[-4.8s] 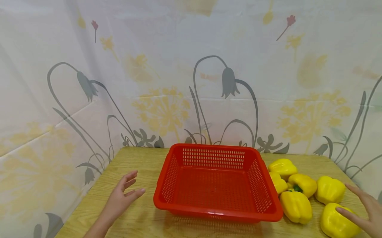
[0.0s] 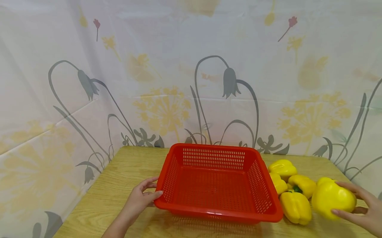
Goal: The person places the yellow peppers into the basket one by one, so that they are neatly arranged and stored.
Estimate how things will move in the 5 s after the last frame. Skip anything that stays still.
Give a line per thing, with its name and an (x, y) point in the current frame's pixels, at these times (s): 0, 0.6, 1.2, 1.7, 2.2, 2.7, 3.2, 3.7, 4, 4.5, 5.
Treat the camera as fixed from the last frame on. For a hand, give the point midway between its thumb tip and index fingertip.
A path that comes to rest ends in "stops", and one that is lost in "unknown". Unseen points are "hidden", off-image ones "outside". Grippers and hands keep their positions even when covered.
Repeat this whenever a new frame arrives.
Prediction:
yellow bell pepper: (334, 200) (317, 192) (307, 183) (296, 177) (286, 172) (274, 166) (261, 160) (247, 156) (240, 155) (225, 157) (208, 158)
right hand: (332, 192) (317, 185) (308, 178) (297, 172) (288, 167) (275, 162) (263, 156) (249, 153) (241, 152) (225, 154) (209, 154)

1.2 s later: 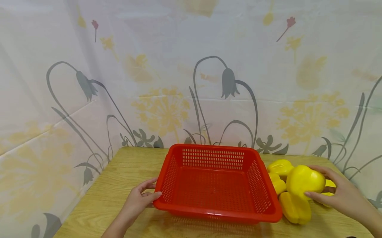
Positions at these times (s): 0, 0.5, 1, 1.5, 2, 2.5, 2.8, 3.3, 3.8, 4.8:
yellow bell pepper: (306, 182) (295, 177) (285, 172) (273, 166) (260, 160) (246, 157) (239, 156) (224, 158) (207, 158) (185, 169)
right hand: (307, 178) (296, 171) (287, 166) (274, 162) (262, 156) (248, 153) (240, 152) (224, 154) (208, 154) (186, 166)

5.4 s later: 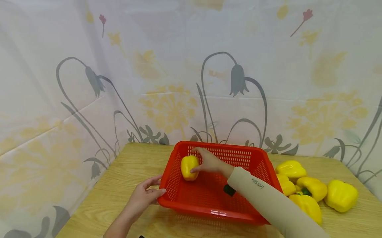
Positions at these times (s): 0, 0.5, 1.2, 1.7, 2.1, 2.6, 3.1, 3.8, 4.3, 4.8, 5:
right hand: (193, 160) (198, 154) (216, 155) (236, 159) (249, 166) (265, 172) (278, 179) (290, 187) (296, 194) (298, 201) (299, 203)

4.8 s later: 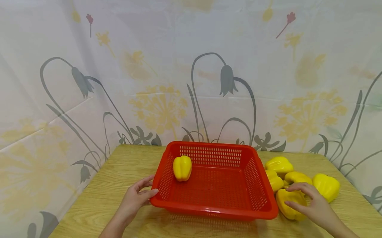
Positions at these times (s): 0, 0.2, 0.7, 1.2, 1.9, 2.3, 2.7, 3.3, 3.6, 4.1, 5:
yellow bell pepper: (291, 204) (291, 204) (291, 204) (291, 204) (293, 198) (295, 188) (288, 180) (273, 171) (263, 166) (248, 159) (223, 157)
right hand: (286, 195) (287, 197) (287, 202) (289, 205) (292, 199) (294, 189) (287, 182) (272, 173) (263, 168) (248, 161) (223, 159)

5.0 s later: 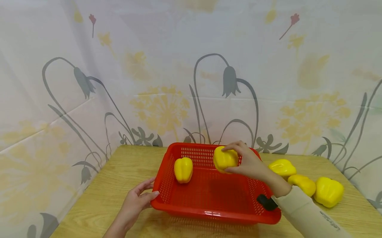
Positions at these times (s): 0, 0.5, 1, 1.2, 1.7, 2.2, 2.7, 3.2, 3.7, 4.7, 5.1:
yellow bell pepper: (226, 159) (214, 162) (205, 166) (204, 169) (204, 175) (203, 171) stops
right hand: (225, 161) (212, 163) (203, 167) (203, 170) (204, 176) (202, 171) (202, 167) (205, 161) (215, 157) (248, 160) (256, 162)

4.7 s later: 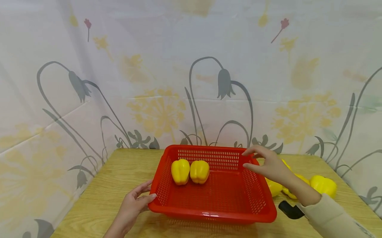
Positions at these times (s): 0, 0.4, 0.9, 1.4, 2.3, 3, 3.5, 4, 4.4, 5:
yellow bell pepper: (273, 188) (273, 188) (273, 188) (273, 188) (272, 184) (271, 186) (277, 192) (278, 189) (280, 179) (276, 168)
right hand: (244, 160) (252, 162) (260, 165) (266, 170) (268, 182) (266, 185) (272, 194) (274, 191) (277, 181) (275, 168)

